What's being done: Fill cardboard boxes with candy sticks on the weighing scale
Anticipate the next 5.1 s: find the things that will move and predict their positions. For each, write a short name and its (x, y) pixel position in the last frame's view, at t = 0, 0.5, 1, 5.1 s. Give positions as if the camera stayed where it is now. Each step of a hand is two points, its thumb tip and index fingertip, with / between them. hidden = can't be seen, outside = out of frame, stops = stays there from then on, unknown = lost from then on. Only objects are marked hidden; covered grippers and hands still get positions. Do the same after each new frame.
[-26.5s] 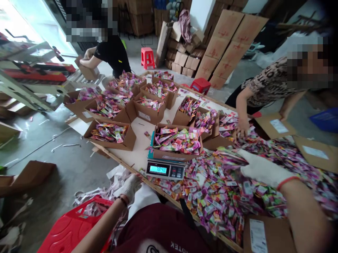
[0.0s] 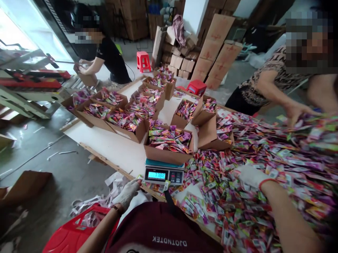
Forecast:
left hand: (143, 180)/(143, 181) (141, 182)/(142, 184) (142, 175)/(144, 174) (131, 138)/(137, 140)

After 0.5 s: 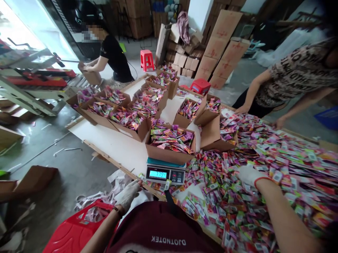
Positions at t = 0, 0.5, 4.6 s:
left hand: (142, 180)/(143, 183) (143, 174)/(145, 172) (133, 136)/(139, 139)

